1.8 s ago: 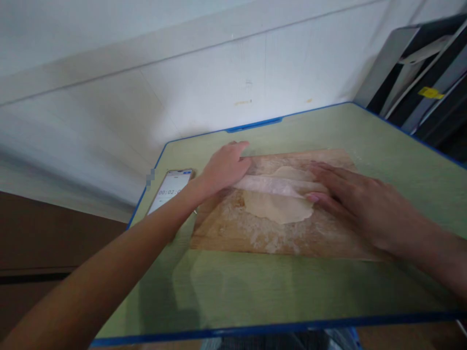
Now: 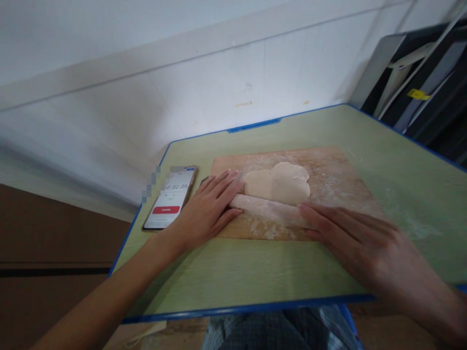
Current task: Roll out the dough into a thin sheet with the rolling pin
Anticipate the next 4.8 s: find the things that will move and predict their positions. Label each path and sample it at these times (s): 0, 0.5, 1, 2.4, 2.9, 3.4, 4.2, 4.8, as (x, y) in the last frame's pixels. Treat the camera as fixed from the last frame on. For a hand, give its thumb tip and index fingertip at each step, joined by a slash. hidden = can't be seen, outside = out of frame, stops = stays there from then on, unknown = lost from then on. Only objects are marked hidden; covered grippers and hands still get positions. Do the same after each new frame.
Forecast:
floured wooden rolling pin: (267, 210) (279, 183) (278, 182) (282, 217) hidden hidden (379, 115) (365, 123)
flattened pale dough: (276, 188) (276, 188) (276, 188) (276, 188) (276, 188) (276, 188) (282, 195) (292, 196)
left hand: (243, 211)/(245, 185) (250, 189)/(252, 171) (260, 205)/(258, 170) (272, 276)/(262, 209) (244, 152)/(243, 159) (296, 156)/(271, 179) (293, 165)/(275, 179) (301, 161)/(284, 174)
right hand: (336, 232)/(304, 212) (309, 180)/(291, 162) (302, 177)/(292, 157) (321, 224)/(310, 201) unknown

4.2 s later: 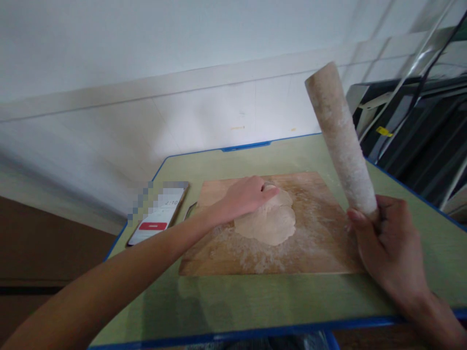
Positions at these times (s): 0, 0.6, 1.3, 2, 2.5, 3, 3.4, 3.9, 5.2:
floured wooden rolling pin: (345, 154) (335, 159) (336, 161) (327, 164) (330, 167) (347, 155) (310, 180) (284, 204) (277, 217)
flattened pale dough: (266, 217) (274, 220) (270, 189) (265, 204) (259, 195) (278, 210) stops
left hand: (277, 189)/(261, 201) (281, 188)/(268, 197) (292, 197)/(262, 193) (285, 202)/(282, 188) (277, 191)/(266, 186) (247, 187)/(249, 207) (213, 173)/(215, 185) (270, 180)/(266, 180) (259, 180)/(268, 175)
right hand: (347, 210)/(361, 209) (345, 210)/(357, 207) (347, 212)/(361, 209) (345, 211)/(354, 207) (344, 210)/(353, 208) (353, 209)/(365, 207) (336, 215)/(341, 207) (312, 230)/(318, 228) unknown

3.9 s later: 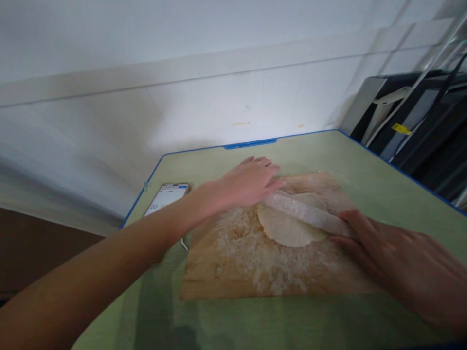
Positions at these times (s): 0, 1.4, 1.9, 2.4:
floured wooden rolling pin: (301, 210) (292, 223) (283, 230) (273, 238)
left hand: (285, 182)/(277, 182) (271, 182)/(279, 175) (261, 190)/(272, 180) (249, 201)/(259, 187)

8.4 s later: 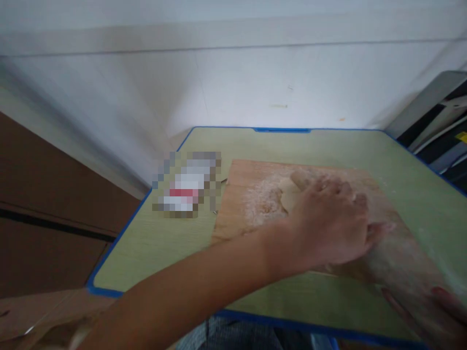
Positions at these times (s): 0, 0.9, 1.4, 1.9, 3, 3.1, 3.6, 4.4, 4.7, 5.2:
floured wooden rolling pin: (354, 243) (331, 228) (325, 238) (340, 228) (324, 185) (326, 186) (323, 203) (314, 226) (313, 235) (321, 234)
left hand: (394, 227)/(358, 205) (395, 242)/(343, 208) (351, 264)/(325, 200) (287, 255)/(288, 203) (332, 163)/(304, 172) (331, 166)/(304, 170) (328, 230)/(303, 176) (309, 292)/(298, 209) (306, 314)/(297, 225) (290, 276)/(295, 218)

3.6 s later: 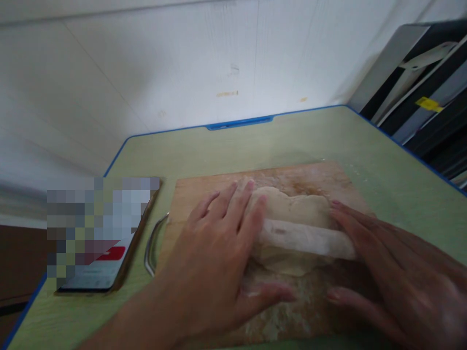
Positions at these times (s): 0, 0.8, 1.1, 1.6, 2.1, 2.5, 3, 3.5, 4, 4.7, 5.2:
floured wooden rolling pin: (293, 237) (287, 271) (287, 286) (296, 282) (297, 244) (293, 250) (301, 271) (294, 267) (279, 227) (278, 272) (286, 286)
left hand: (302, 297)/(266, 199) outside/(263, 257) outside/(263, 285) (268, 345)/(261, 272) (248, 287)/(264, 241) (250, 280)/(259, 245) (262, 311)/(259, 276) (248, 281)/(238, 268) (248, 241)/(233, 209) outside/(243, 237) (247, 319)/(250, 252)
right hand: (329, 285)/(339, 215) (333, 318)/(355, 252) (344, 333)/(359, 267) (379, 318)/(360, 277) (315, 216)/(288, 191) (322, 210)/(301, 180) (348, 246)/(326, 203) (351, 268)/(337, 214) (326, 208)/(303, 177) (353, 290)/(334, 237) (358, 318)/(343, 274)

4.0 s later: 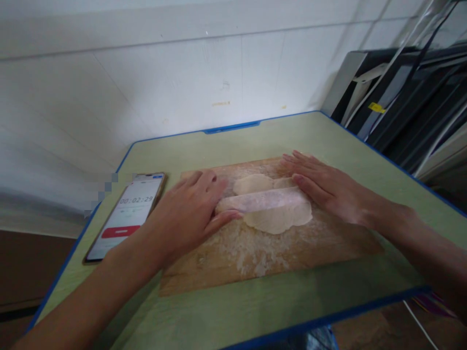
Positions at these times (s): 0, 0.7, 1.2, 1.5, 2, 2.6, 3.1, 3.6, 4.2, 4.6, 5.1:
floured wooden rolling pin: (264, 200) (262, 227) (269, 238) (291, 217) (299, 206) (305, 201) (309, 197) (312, 193) (319, 187) (320, 188) (279, 187)
left hand: (240, 209)/(228, 191) (248, 293)/(235, 201) (240, 262)/(241, 217) (267, 224)/(259, 187) (295, 167)/(270, 170) (309, 146)/(284, 158) (316, 132)/(292, 153) (319, 119)/(297, 145) (331, 118)/(308, 135) (325, 125)/(308, 138) (284, 145)/(287, 148)
right hand: (295, 181)/(281, 164) (317, 236)/(299, 197) (319, 252)/(309, 226) (332, 241)/(324, 217) (321, 240)/(313, 198) (330, 245)/(323, 197) (330, 241)/(321, 191) (337, 229)/(326, 182) (337, 209)/(323, 176) (341, 208)/(325, 178) (273, 251)/(246, 231)

